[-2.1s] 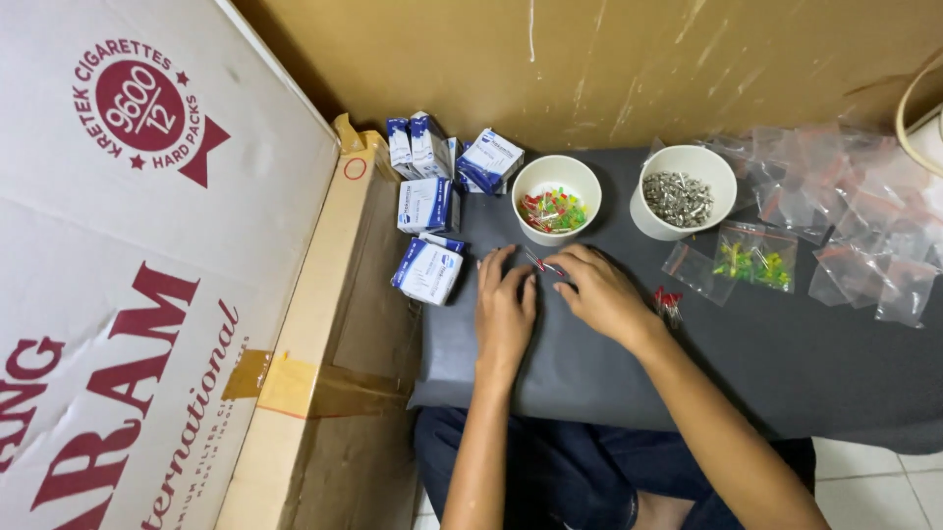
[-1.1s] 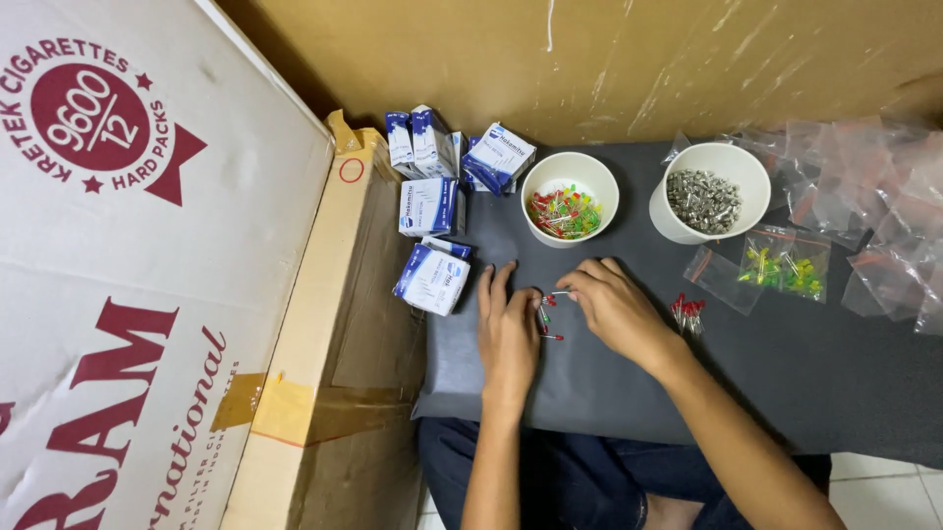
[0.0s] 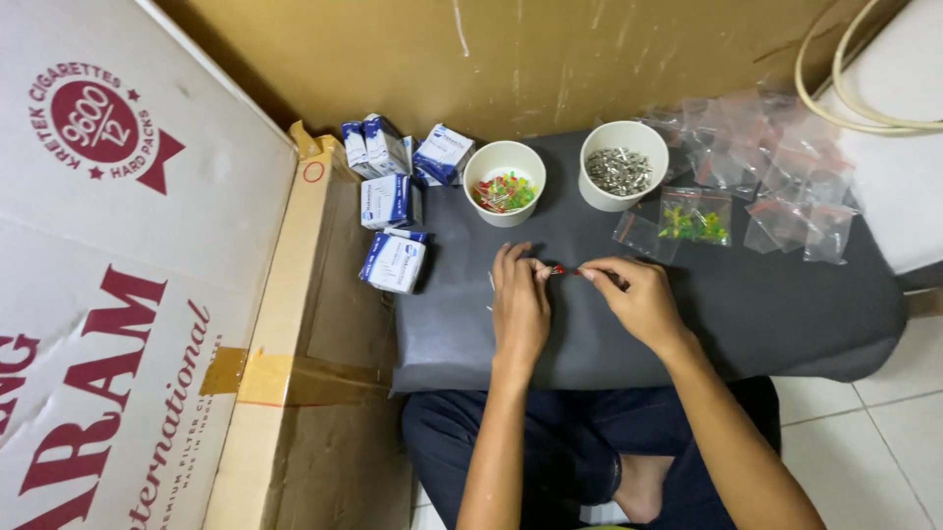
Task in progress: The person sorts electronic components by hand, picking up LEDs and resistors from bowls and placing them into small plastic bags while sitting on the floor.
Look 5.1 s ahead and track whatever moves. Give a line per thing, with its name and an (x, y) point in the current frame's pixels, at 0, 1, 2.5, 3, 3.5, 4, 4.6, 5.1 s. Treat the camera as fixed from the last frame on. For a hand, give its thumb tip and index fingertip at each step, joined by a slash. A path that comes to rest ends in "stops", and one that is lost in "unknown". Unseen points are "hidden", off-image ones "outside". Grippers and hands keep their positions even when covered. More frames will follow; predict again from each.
red LED: (491, 308) (491, 308) (491, 308) (486, 306) (481, 284) (478, 285) (546, 272) (599, 268)
left hand: (550, 269)/(542, 275) (605, 271)/(594, 274) (549, 296)/(550, 293) (476, 307)/(480, 294) (471, 298)/(467, 278) (472, 292)/(466, 293) (543, 279)/(536, 285) (596, 277)/(588, 278)
right hand: (590, 275)/(584, 270) (638, 272)/(630, 264) (594, 289)/(589, 279) (495, 316)/(493, 308) (498, 284)/(496, 282) (501, 277)/(494, 273) (586, 276)/(584, 274) (636, 274)/(628, 268)

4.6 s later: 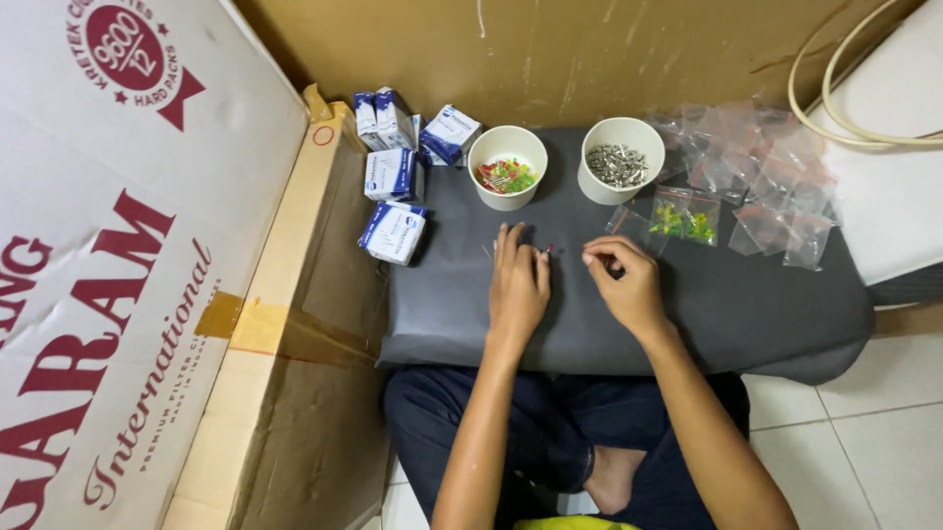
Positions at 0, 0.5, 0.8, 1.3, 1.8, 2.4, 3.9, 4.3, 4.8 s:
small clear zip bag: hidden hidden hidden hidden hidden hidden (802, 213) (806, 213) (785, 226)
red LED: (548, 252) (599, 254) hidden hidden hidden hidden hidden hidden hidden
left hand: (546, 256)/(538, 262) (596, 261)/(588, 262) (607, 270)/(598, 266) (607, 274)/(600, 261) (602, 277)/(603, 260) (601, 275)/(602, 264) (788, 245)/(781, 220) (791, 229)/(793, 206) (790, 231)/(781, 194)
right hand: (587, 258)/(586, 255) (635, 260)/(628, 253) (627, 266)/(625, 257) (629, 271)/(628, 251) (641, 266)/(635, 253) (645, 266)/(639, 253) (811, 237)/(818, 213) (825, 229)/(831, 206) (799, 250)/(820, 216)

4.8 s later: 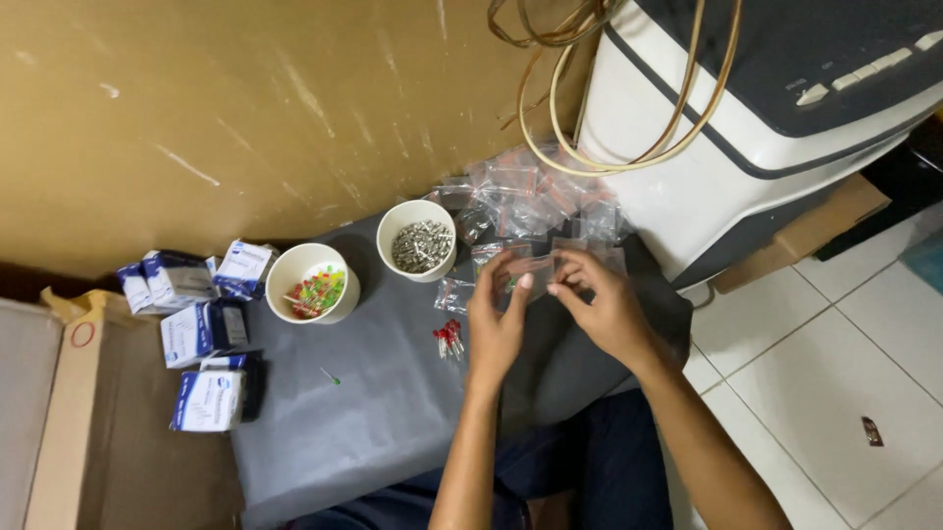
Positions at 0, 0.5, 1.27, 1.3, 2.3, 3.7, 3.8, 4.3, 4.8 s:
small clear zip bag: (529, 274) (387, 336) (388, 351) (388, 352) (387, 351) (391, 346) (391, 346) (396, 346) (386, 344)
left hand: (530, 280)/(511, 249) (387, 338)/(389, 335) (391, 352)/(389, 344) (389, 350)/(390, 345) (383, 351)/(391, 349) (393, 348)/(396, 348) (391, 348)/(395, 349) (394, 347)/(397, 349) (382, 345)/(384, 343)
right hand: (553, 287)/(554, 254) (461, 338)/(450, 321) (453, 361)/(433, 340) (452, 362)/(433, 341) (441, 393)/(422, 351) (453, 341)/(427, 330) (451, 342)/(425, 325) (455, 337)/(433, 333) (469, 344)/(449, 350)

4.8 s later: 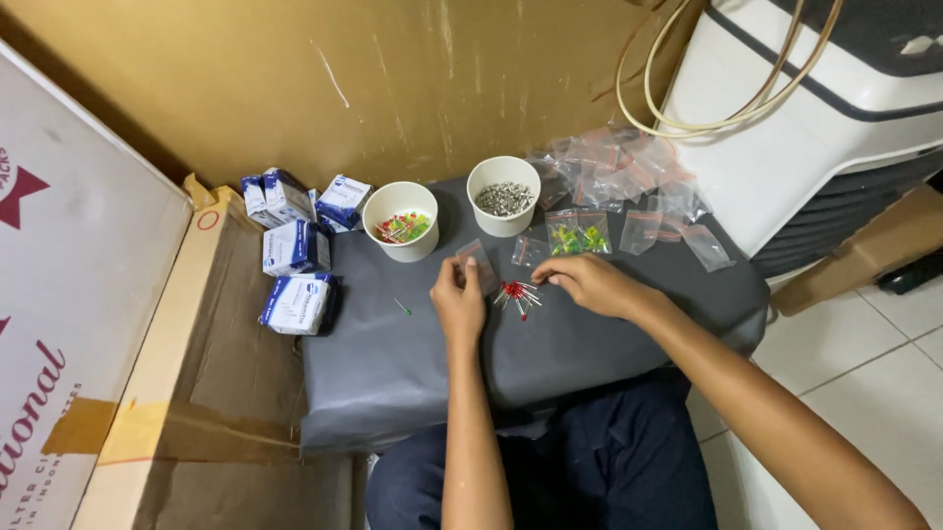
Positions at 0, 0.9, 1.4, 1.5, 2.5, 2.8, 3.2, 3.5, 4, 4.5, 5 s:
small clear zip bag: (474, 265) (480, 265) (486, 267) (488, 267) (496, 273) stops
left hand: (471, 264)/(472, 265) (477, 268)/(479, 258) (478, 266)/(482, 255) (481, 267)/(484, 255) (503, 274)/(501, 268) (503, 271)/(500, 266) (504, 272)/(502, 265) (502, 270)/(502, 264) (496, 265)/(494, 261) (494, 264)/(491, 261) (488, 268)/(494, 265)
right hand: (554, 275)/(533, 279) (537, 267)/(530, 273) (524, 245)/(514, 253) (523, 245)/(512, 251) (530, 244)/(519, 247) (529, 245)/(523, 248) (518, 254)/(516, 251) (517, 253)/(513, 257) (515, 259)/(509, 247) (513, 266)/(506, 251) (512, 262)/(512, 257)

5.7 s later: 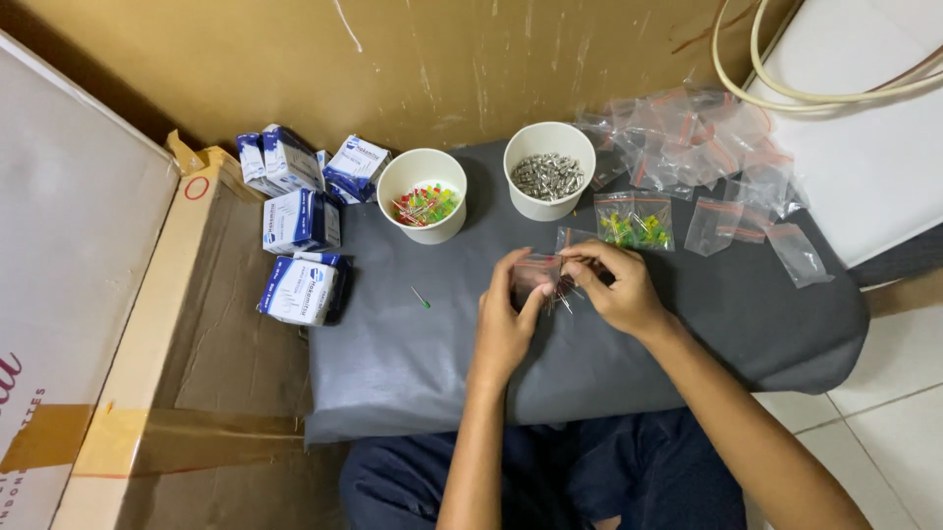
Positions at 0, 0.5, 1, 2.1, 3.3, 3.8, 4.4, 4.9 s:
small clear zip bag: (536, 274) (524, 272) (508, 266) (531, 253) (536, 262) (536, 264) (520, 259) (509, 264)
left hand: (550, 291)/(530, 251) (529, 274)/(530, 259) (506, 272)/(512, 262) (532, 257)/(529, 246) (533, 265)/(540, 255) (534, 267)/(541, 258) (515, 259)/(522, 246) (516, 259)/(513, 250)
right hand: (567, 262)/(561, 257) (570, 252)/(562, 249) (553, 283)/(549, 265) (563, 260)/(558, 260) (558, 241)/(559, 239) (549, 246)/(548, 246) (567, 235)/(559, 226) (541, 277)/(537, 268)

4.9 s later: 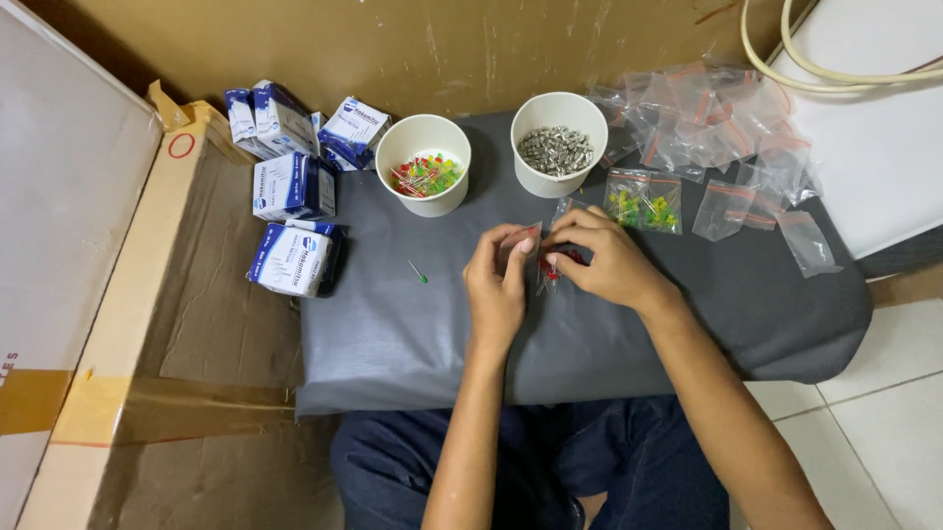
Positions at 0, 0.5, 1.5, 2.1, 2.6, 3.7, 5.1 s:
small clear zip bag: (520, 244) (523, 247) (527, 241) (535, 242) (541, 250) (521, 237) (523, 242)
left hand: (529, 239)/(526, 229) (526, 239)/(528, 231) (528, 242)/(531, 229) (532, 243)/(537, 225) (549, 254)/(542, 244) (516, 236)/(516, 223) (521, 238)/(520, 227)
right hand: (552, 259)/(548, 249) (550, 261)/(551, 256) (558, 238)/(552, 244) (572, 227)/(575, 226) (581, 223)/(586, 224) (554, 261)/(548, 250) (550, 250)/(552, 252)

